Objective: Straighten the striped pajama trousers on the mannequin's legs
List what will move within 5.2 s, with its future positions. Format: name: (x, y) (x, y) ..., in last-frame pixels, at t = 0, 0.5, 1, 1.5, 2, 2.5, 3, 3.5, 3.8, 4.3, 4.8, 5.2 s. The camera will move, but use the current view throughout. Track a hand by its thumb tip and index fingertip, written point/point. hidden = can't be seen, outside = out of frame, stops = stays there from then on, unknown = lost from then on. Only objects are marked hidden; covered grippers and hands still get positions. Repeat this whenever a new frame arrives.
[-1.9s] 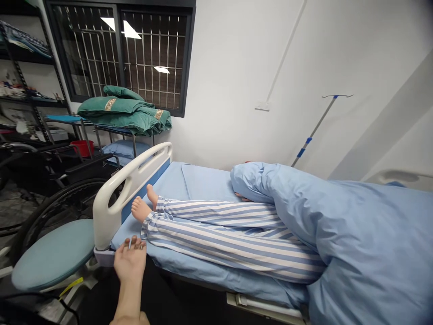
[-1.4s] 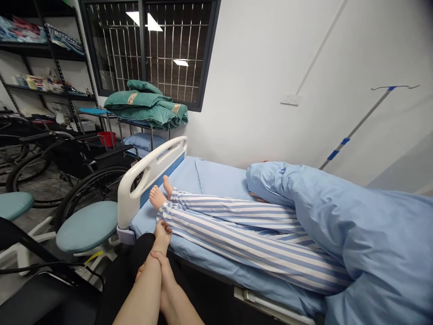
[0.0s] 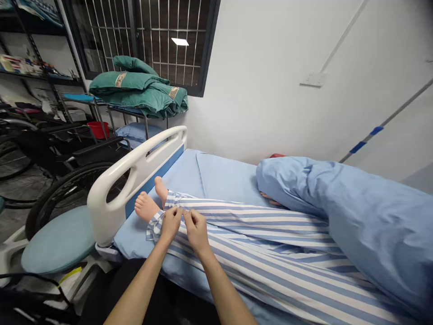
blue and white striped pajama trousers: (260, 251) (260, 246) (260, 251) (259, 251) (265, 250) (248, 244) (247, 241) (249, 242) (253, 244) (258, 248) stops
left hand: (182, 209)/(177, 218) (194, 207)/(192, 218) (216, 216)/(212, 227) (237, 233)/(233, 243) (198, 218)/(195, 227) (181, 215)/(182, 219) (175, 202)/(178, 211) (189, 211)/(189, 218) (194, 215)/(192, 224) (219, 221)/(215, 233) (237, 231)/(231, 242) (242, 239)/(241, 249)
right hand: (185, 213)/(190, 226) (198, 210)/(199, 222) (223, 223)/(225, 236) (243, 232)/(244, 245) (238, 234)/(242, 247) (198, 215)/(204, 228) (182, 205)/(180, 216) (193, 212)/(191, 223) (204, 219)/(205, 232) (226, 229)/(227, 244) (243, 236)/(242, 249) (257, 240)/(254, 252)

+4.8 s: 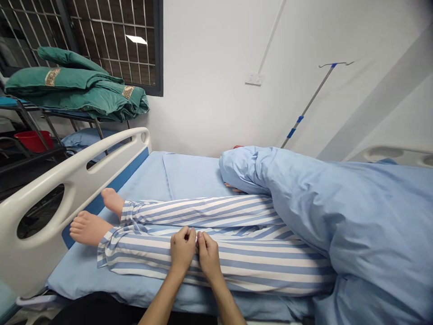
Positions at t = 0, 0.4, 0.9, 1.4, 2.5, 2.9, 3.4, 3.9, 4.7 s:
blue and white striped pajama trousers: (216, 239) (218, 241) (214, 240) (198, 231) (201, 234) (201, 235) (208, 236) (211, 233) (212, 236)
left hand: (194, 229)/(189, 243) (201, 236)/(201, 246) (174, 231)/(170, 243) (143, 226)/(146, 231) (152, 221)/(150, 231) (161, 223)/(156, 235) (184, 226)/(178, 240) (203, 229)/(198, 243) (219, 240)/(218, 254)
right hand: (199, 234)/(200, 247) (212, 233)/(212, 246) (204, 237)/(208, 250) (159, 228)/(167, 240) (158, 221)/(159, 235) (162, 231)/(164, 244) (190, 233)/(192, 248) (206, 237)/(205, 249) (224, 241)/(222, 251)

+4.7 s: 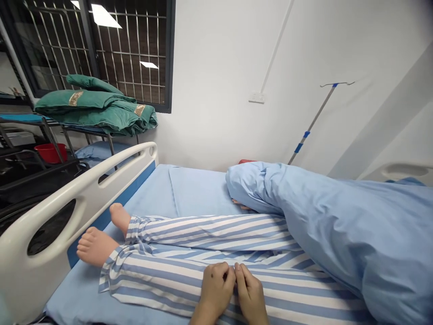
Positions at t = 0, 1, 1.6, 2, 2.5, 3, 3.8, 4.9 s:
blue and white striped pajama trousers: (222, 262) (217, 254) (220, 262) (218, 261) (219, 260) (222, 261) (222, 261) (216, 251)
left hand: (229, 268)/(229, 286) (140, 238)/(143, 251) (169, 250)/(169, 263) (190, 253)/(186, 270) (214, 257)/(210, 274) (227, 266)/(226, 277) (147, 286)/(149, 301) (136, 291)/(138, 294)
right hand: (235, 269)/(234, 281) (143, 249)/(144, 263) (177, 254)/(179, 272) (193, 258)/(195, 274) (221, 260)/(221, 277) (242, 265)/(244, 280) (232, 268)/(233, 278) (132, 238)/(139, 225)

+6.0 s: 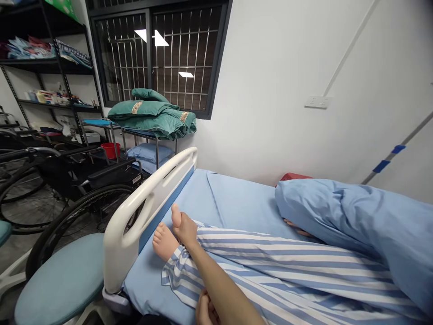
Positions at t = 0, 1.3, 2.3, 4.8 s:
blue and white striped pajama trousers: (271, 274) (308, 305) (280, 285) (357, 296)
mannequin leg with bare foot: (249, 247) (307, 169) (256, 250) (317, 213)
left hand: (187, 238)/(187, 235) (356, 112)/(335, 99) (176, 235)/(184, 228) (231, 151)/(241, 155)
right hand: (178, 224)/(179, 220) (302, 73)/(286, 89) (177, 226)/(180, 216) (222, 146)/(230, 145)

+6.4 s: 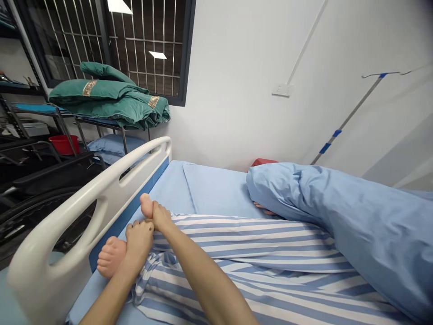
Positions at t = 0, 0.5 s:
blue and white striped pajama trousers: (247, 262) (258, 273)
left hand: (149, 228)/(150, 230) (136, 256)/(136, 254)
right hand: (145, 221)/(152, 207) (149, 273)/(155, 249)

